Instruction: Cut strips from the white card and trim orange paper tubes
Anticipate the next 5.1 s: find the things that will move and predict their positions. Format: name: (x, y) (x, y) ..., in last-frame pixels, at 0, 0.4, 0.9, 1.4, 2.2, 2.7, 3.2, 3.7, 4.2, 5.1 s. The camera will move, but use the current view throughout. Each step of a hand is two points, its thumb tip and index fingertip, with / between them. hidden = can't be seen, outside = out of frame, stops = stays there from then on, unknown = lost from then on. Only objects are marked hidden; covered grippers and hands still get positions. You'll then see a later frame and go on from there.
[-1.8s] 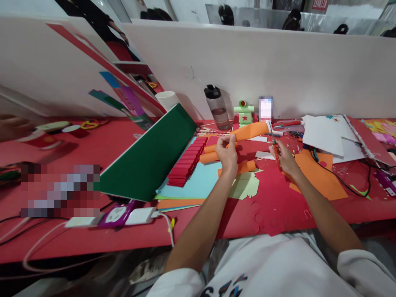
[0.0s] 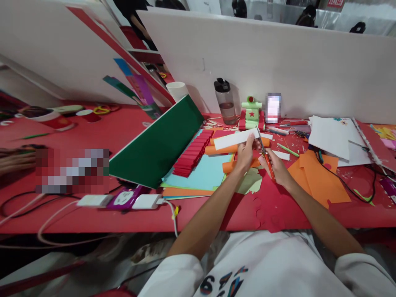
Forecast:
scissors with red and yellow handles: (265, 153) (265, 154) (265, 153) (265, 153) (267, 153) (269, 152) (277, 149) (275, 167) stops
white card strip: (236, 139) (237, 139) (237, 139) (237, 139) (241, 140) (245, 141) (242, 139) (239, 133) (268, 132) (271, 154)
left hand: (251, 130)/(256, 143) (251, 130)/(256, 143) (251, 130)/(256, 143) (251, 131)/(256, 144) (260, 134)/(259, 150) (263, 136)/(261, 151) (260, 135)/(258, 147) (258, 133)/(254, 138) (271, 144)/(267, 147) (244, 140)/(246, 133)
right hand: (258, 158)/(256, 151) (257, 158)/(255, 152) (258, 158)/(255, 151) (259, 157)/(256, 153) (261, 154)/(261, 159) (262, 153)/(264, 160) (271, 143)/(271, 152) (276, 170)/(275, 167) (281, 142)/(279, 144) (279, 159)/(278, 153)

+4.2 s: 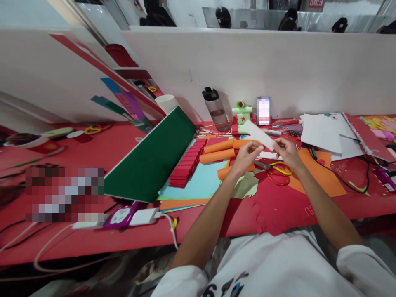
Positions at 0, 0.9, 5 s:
white card strip: (259, 134) (266, 155) (264, 152)
left hand: (263, 146)/(260, 149) (237, 144)/(238, 137) (262, 144)/(261, 139)
right hand: (272, 143)/(272, 145) (274, 160)/(273, 154) (270, 157)/(266, 149)

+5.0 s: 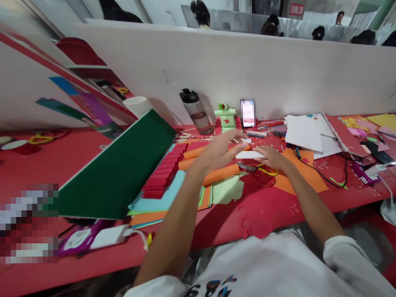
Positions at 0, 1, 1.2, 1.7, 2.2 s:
large white card sheet: (304, 132) (304, 132) (306, 131) (306, 129) (283, 100)
left hand: (244, 147)/(244, 142) (244, 163)/(245, 160) (244, 162)/(245, 159) (244, 163)/(244, 158) (248, 157)/(246, 162)
right hand: (256, 159)/(251, 152) (298, 136)/(301, 131) (307, 142)/(316, 137) (315, 137)/(318, 132) (292, 130)/(296, 125)

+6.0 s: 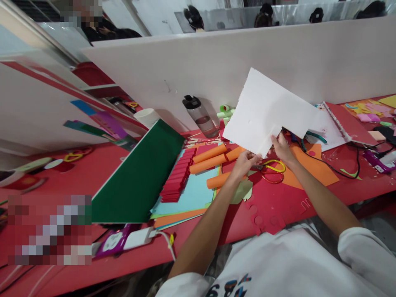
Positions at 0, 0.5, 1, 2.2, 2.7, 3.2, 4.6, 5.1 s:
white card strip: (269, 142) (270, 144) (265, 149) (277, 136) (284, 133) (290, 130) hidden (278, 135)
large white card sheet: (267, 111) (276, 112) (274, 122) (272, 110) (284, 108) (295, 105) hidden (277, 109)
orange paper tube: (218, 181) (218, 181) (218, 181) (218, 181) (218, 181) (227, 177) (207, 170) (209, 171)
left hand: (265, 155)/(259, 156) (265, 153)/(257, 156) (253, 148)/(253, 145) (255, 155)/(264, 145) (261, 156)/(266, 152) (242, 180)/(246, 160) (246, 153)/(247, 145) (248, 153)/(245, 148)
right hand: (269, 134)/(269, 132) (270, 133)/(274, 131) (274, 131)/(273, 128) (276, 131)/(279, 127) unknown

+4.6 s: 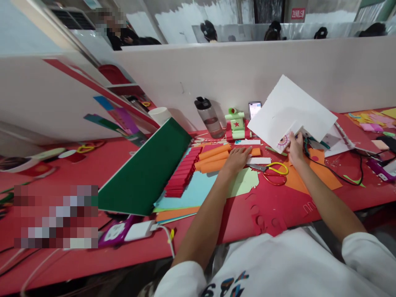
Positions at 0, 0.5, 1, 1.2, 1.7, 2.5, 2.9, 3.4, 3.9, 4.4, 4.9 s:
white card strip: hidden (283, 138) (281, 140) (281, 140) (280, 140) (275, 140) stops
large white card sheet: hidden (282, 114) (281, 113) (281, 113) (280, 115) (276, 109) (273, 108) (274, 111) (273, 110) (269, 108) (265, 108)
left hand: (250, 154)/(251, 147) (252, 155)/(249, 150) (253, 156)/(251, 148) (253, 156)/(251, 149) (253, 156)/(251, 152) (269, 151)/(264, 156) (269, 151)/(265, 157) (272, 153)/(267, 157) (272, 152)/(270, 154) (274, 156)/(271, 164) (270, 158)/(269, 165)

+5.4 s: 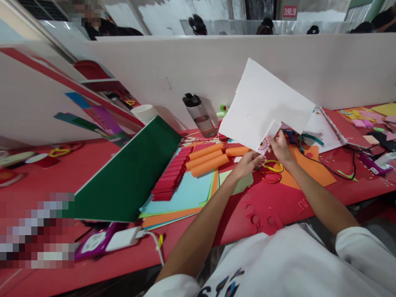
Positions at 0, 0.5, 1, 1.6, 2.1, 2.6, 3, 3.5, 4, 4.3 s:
white card strip: (269, 138) (270, 138) (270, 138) (271, 141) (271, 139) (268, 140) (249, 132) (227, 125) (233, 127) (237, 128)
large white card sheet: (263, 106) (269, 101) (272, 104) (274, 109) (274, 107) (270, 108) (252, 99) (221, 86) (231, 94) (235, 96)
left hand: (267, 156)/(265, 161) (262, 146)/(264, 156) (264, 146)/(263, 155) (262, 151)/(263, 158) (264, 147)/(263, 151) (261, 145)/(264, 154) (243, 136)/(243, 146) (221, 130)/(222, 138) (228, 133)/(228, 142) (230, 134)/(231, 143)
right hand: (265, 134)/(271, 133) (265, 136)/(269, 138) (268, 132)/(272, 133) (271, 131)/(275, 134) (272, 130)/(276, 134) (270, 129)/(271, 133) (259, 139)/(262, 140) (259, 159)/(257, 158) (271, 151)/(269, 147) (273, 150)/(267, 141)

